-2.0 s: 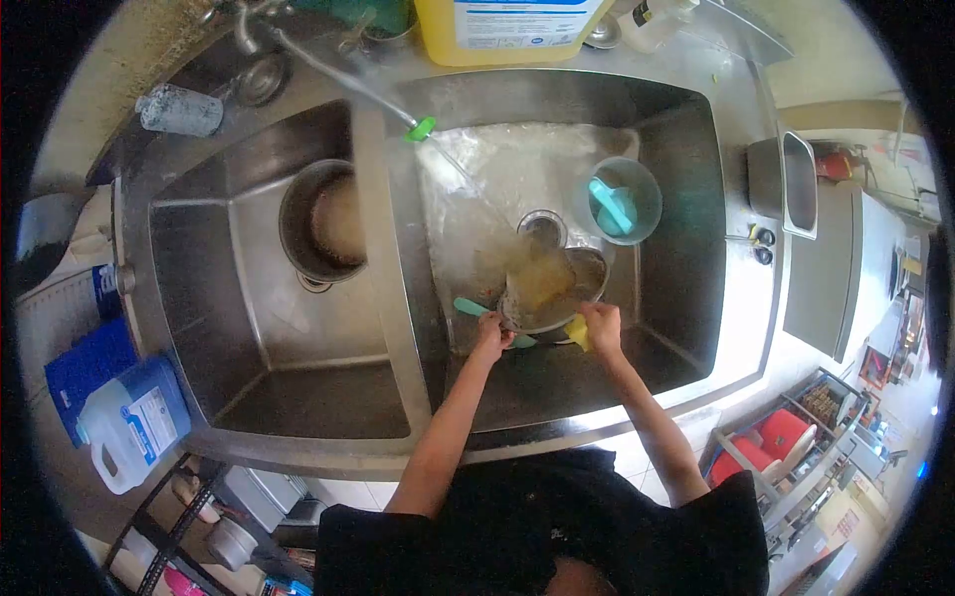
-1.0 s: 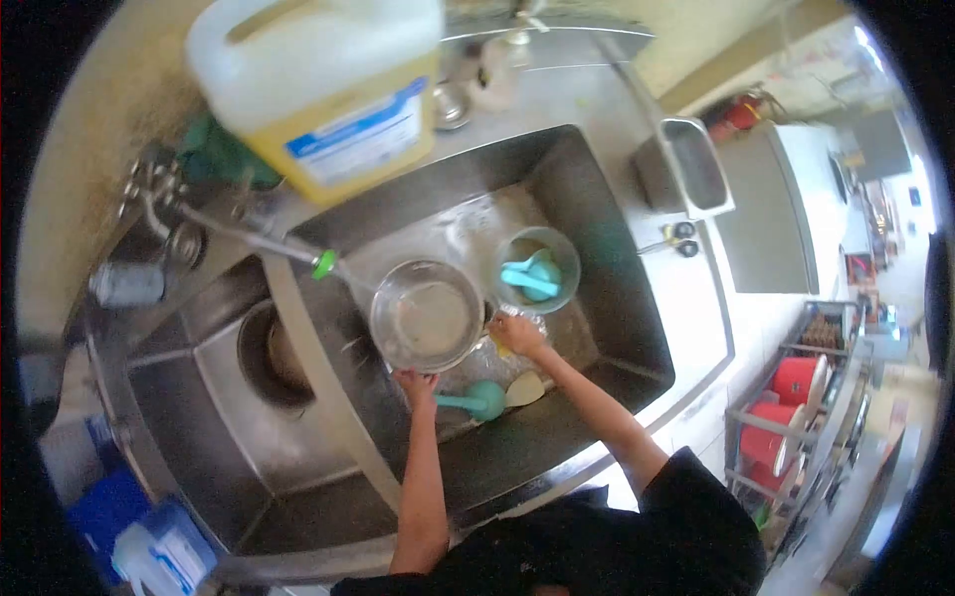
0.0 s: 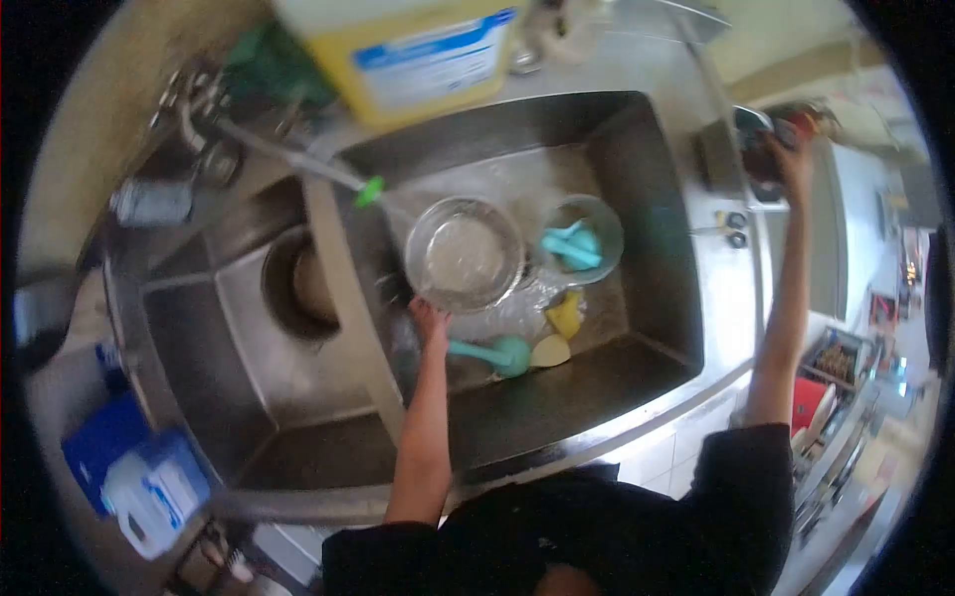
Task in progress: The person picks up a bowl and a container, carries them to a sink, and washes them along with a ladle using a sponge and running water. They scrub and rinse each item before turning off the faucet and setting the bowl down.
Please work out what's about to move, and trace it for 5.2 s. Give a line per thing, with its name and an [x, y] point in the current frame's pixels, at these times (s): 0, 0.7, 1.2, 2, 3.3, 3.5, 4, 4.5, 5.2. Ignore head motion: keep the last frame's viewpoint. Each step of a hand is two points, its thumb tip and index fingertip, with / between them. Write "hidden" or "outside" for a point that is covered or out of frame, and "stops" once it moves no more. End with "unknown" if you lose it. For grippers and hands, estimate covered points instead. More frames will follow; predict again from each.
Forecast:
round steel bowl: [464, 255] [460, 247] [452, 238] [471, 245] [468, 235] [469, 240] [476, 254] stops
dark steel wool scrubber: [785, 133] [457, 282] [456, 277] [467, 283] [438, 219] [433, 261] [438, 233] [429, 222] [435, 251]
left hand: [433, 301]/[424, 300] [435, 297]/[427, 296] [434, 293]/[428, 289] [429, 280]/[425, 279] [452, 287]/[424, 270] [451, 290]/[420, 273] [482, 305]/[444, 299] [460, 298]/[432, 291] [445, 286]/[422, 274]
right hand: [766, 138]/[781, 129] [468, 286]/[453, 263] [468, 277]/[448, 263] [482, 286]/[467, 264] [431, 227]/[434, 210] [434, 262]/[428, 247] [438, 240]/[440, 221] [431, 232]/[428, 209] [435, 256]/[436, 239]

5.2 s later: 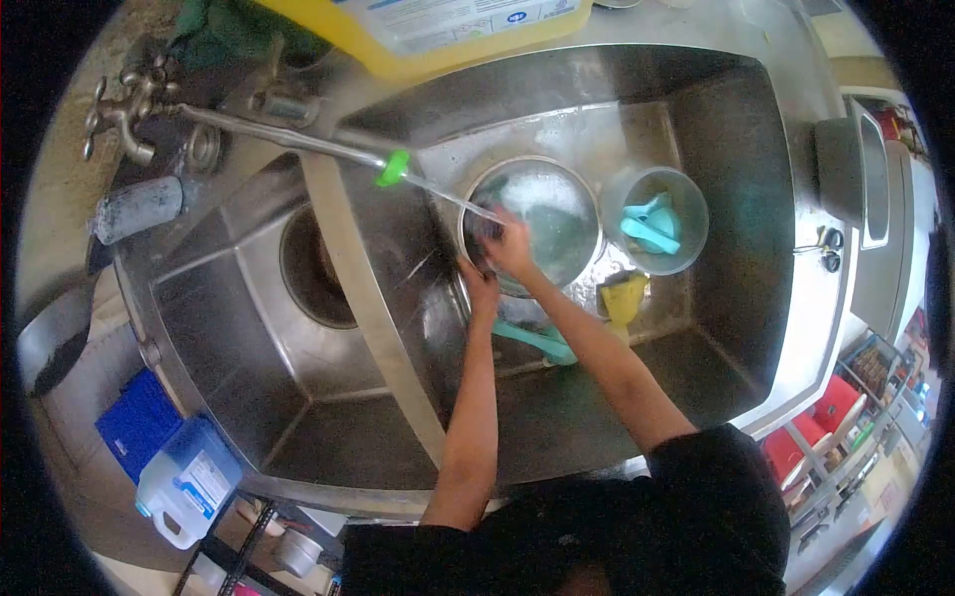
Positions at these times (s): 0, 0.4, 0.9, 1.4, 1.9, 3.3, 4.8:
dark steel wool scrubber: [485, 225] [483, 251] [476, 240] [493, 196] [544, 234] [515, 268] [524, 237]
left hand: [496, 268]/[469, 250] [496, 258]/[463, 239] [507, 280]/[472, 263] [494, 274]/[459, 261] [503, 282]/[473, 258] [503, 283]/[468, 274] [504, 286]/[463, 283]
right hand: [485, 232]/[486, 211] [489, 252]/[477, 233] [476, 244]/[472, 226] [488, 224]/[485, 213] [553, 251]/[538, 231] [527, 261]/[514, 255] [529, 255]/[520, 239]

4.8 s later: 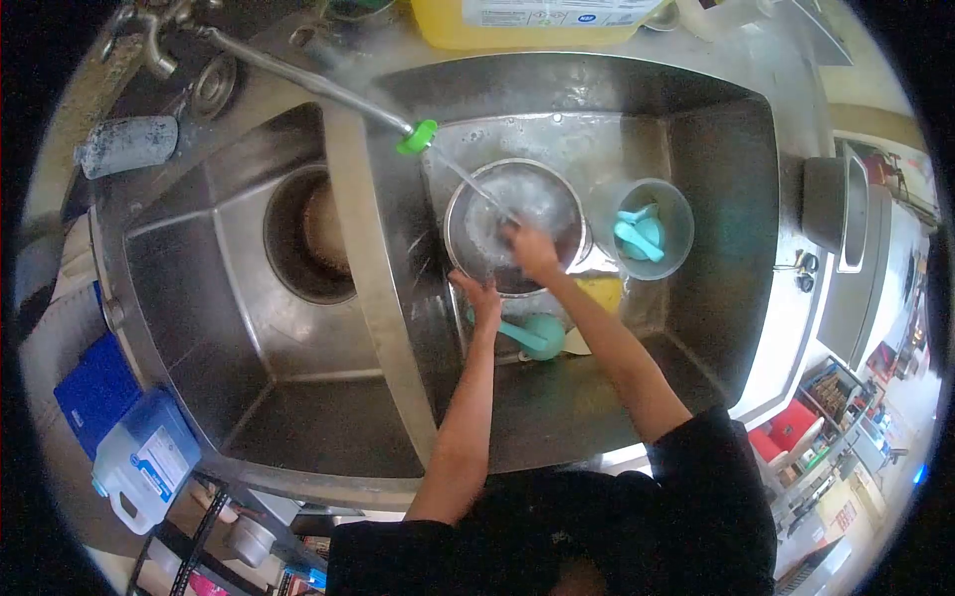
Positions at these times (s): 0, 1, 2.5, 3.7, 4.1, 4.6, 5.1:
round steel bowl: [515, 226] [502, 263] [527, 309] stops
dark steel wool scrubber: [513, 231] [634, 315] stops
clear plastic container with teal scoops: [646, 229] [645, 227] [496, 204] [498, 200] [491, 206] [492, 204] [503, 213]
faucet spout with green tip: [318, 85] [318, 85] [312, 78] [308, 77] [271, 96] stops
left hand: [491, 276]/[449, 269] [510, 316]/[502, 310] [449, 201]/[440, 199] [487, 247]/[465, 224] [484, 219]/[444, 196] [463, 209]/[455, 203] [456, 169]/[466, 155]
right hand: [519, 248]/[512, 231] [670, 261]/[672, 265] [417, 124]/[412, 101] [406, 130]/[393, 99] [287, 68]/[315, 30] [183, 27]/outside [475, 149]/[465, 142]

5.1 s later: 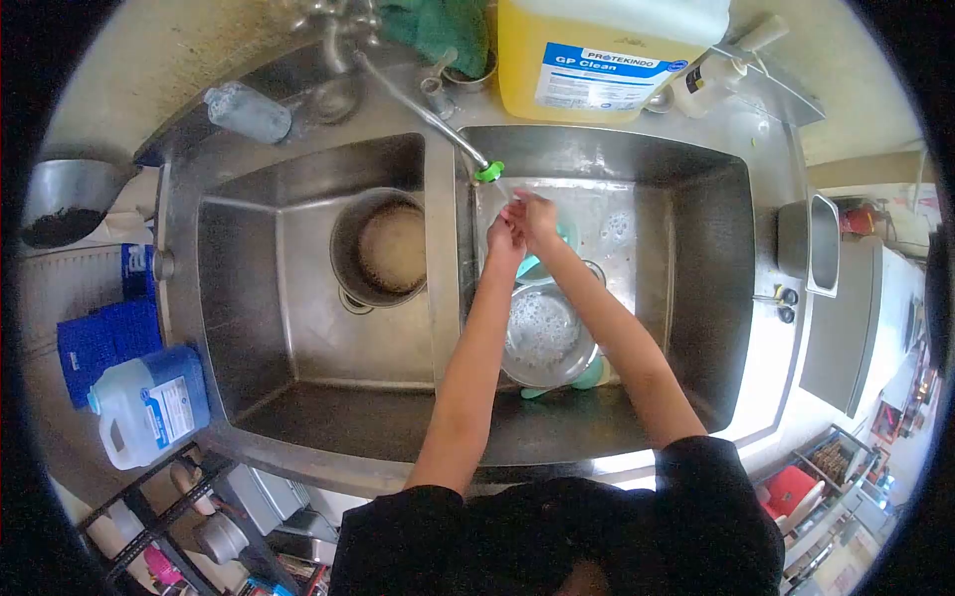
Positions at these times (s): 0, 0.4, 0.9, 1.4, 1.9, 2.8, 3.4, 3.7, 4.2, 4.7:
clear plastic container with teal scoops: [537, 246] [534, 236] [534, 240] [533, 240] [533, 237] [547, 242] [547, 242] [533, 239] [620, 254] [777, 391]
left hand: [506, 208]/[515, 199] [498, 234]/[482, 225] [494, 254]/[488, 242] [492, 254]/[486, 241] [496, 255]/[486, 240] [481, 158]/[474, 154] [496, 173]/[482, 166] [499, 247]/[481, 234] [564, 241]/[565, 232] [539, 331]/[538, 316]
right hand: [522, 194]/[515, 188] [483, 157]/[474, 139] [480, 162]/[467, 137] [480, 163]/[466, 136] [480, 157]/[466, 134] [425, 72]/[428, 60] [410, 52]/[389, 71] [563, 252]/[584, 230] [651, 286]/[662, 273] [784, 445]/[785, 436]

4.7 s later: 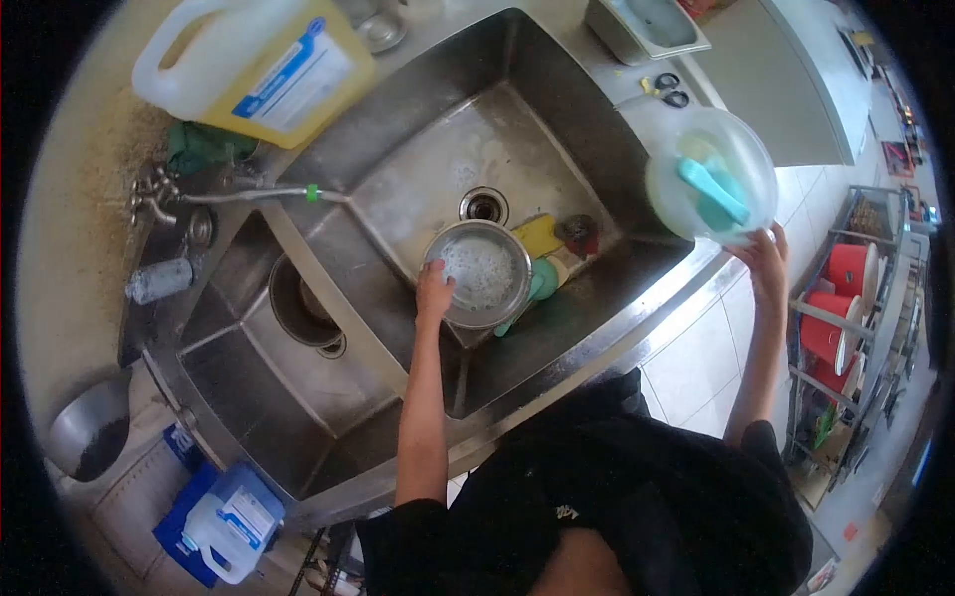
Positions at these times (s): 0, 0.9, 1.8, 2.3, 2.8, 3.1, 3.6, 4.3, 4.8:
clear plastic container with teal scoops: [712, 177] [734, 192] stops
teal plastic ladle: [537, 285] [540, 269] [424, 269] [436, 249] [399, 229] [380, 219] [371, 218] [357, 218] [380, 216]
white rice paddle: [561, 268] [569, 259] [532, 299] [499, 245] [360, 192] [360, 203] [360, 200] [358, 199] [382, 200]
left hand: [451, 277]/[443, 266] [536, 289]/[532, 268] [424, 272]/[427, 270] [449, 255]/[443, 248] [372, 235]/[378, 227] [360, 230]/[369, 220] [361, 221]/[361, 208] [359, 212]/[369, 206] [385, 222]/[396, 217]
right hand: [757, 229]/[756, 219] [570, 267]/[570, 262] [524, 291]/[530, 281] [486, 226]/[495, 207] [149, 179]/[172, 150] [157, 199]/[166, 162] [278, 174]/[275, 164] [299, 214]/[295, 207] [305, 218]/[304, 211]

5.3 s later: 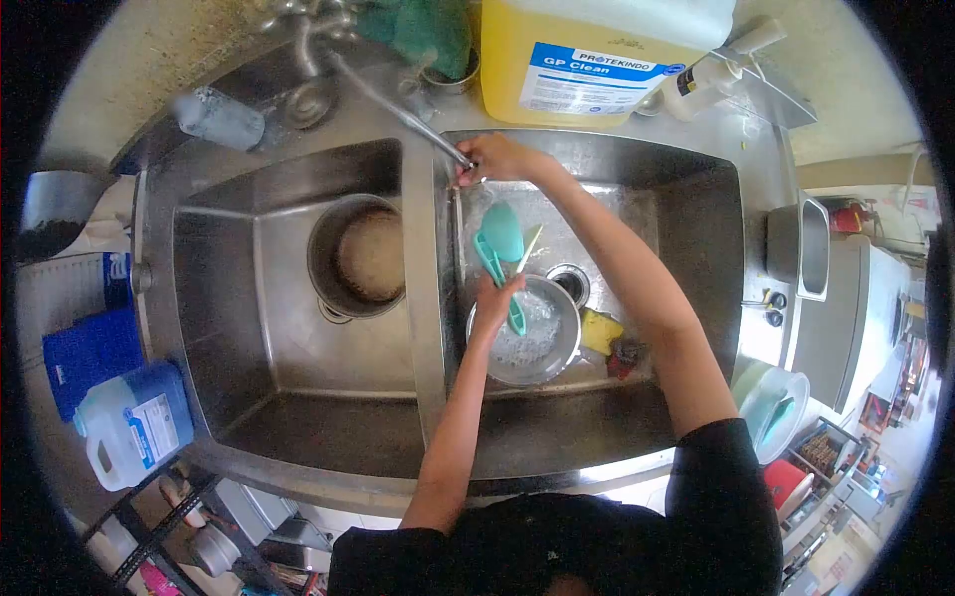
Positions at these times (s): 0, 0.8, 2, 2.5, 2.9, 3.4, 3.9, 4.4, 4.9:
round steel bowl: [525, 329] [525, 329] [525, 329] [525, 329] [525, 329] [525, 329] [532, 325] [603, 268] [560, 278]
teal plastic ladle: [500, 250] [495, 244] [499, 252] [482, 262] [481, 259] [488, 263] [501, 346] [495, 323] [484, 312]
white rice paddle: [530, 249] [523, 240] [532, 245] [501, 241] [520, 286] [514, 263] [525, 338] [522, 311] [493, 293]
left hand: [521, 274]/[511, 266] [514, 272]/[486, 258] [517, 288]/[532, 276] [497, 276]/[508, 266] [500, 255]/[509, 250] [529, 287]/[523, 292] [538, 373]/[528, 368] [545, 334]/[541, 331] [526, 287]/[530, 290]
right hand: [456, 190]/[458, 180] [478, 186]/[491, 169] [463, 180]/[457, 167] [450, 205]/[444, 193] [456, 206]/[456, 189] [471, 193]/[464, 170] [575, 316]/[580, 297] [613, 300]/[606, 286] [558, 305]/[560, 291]

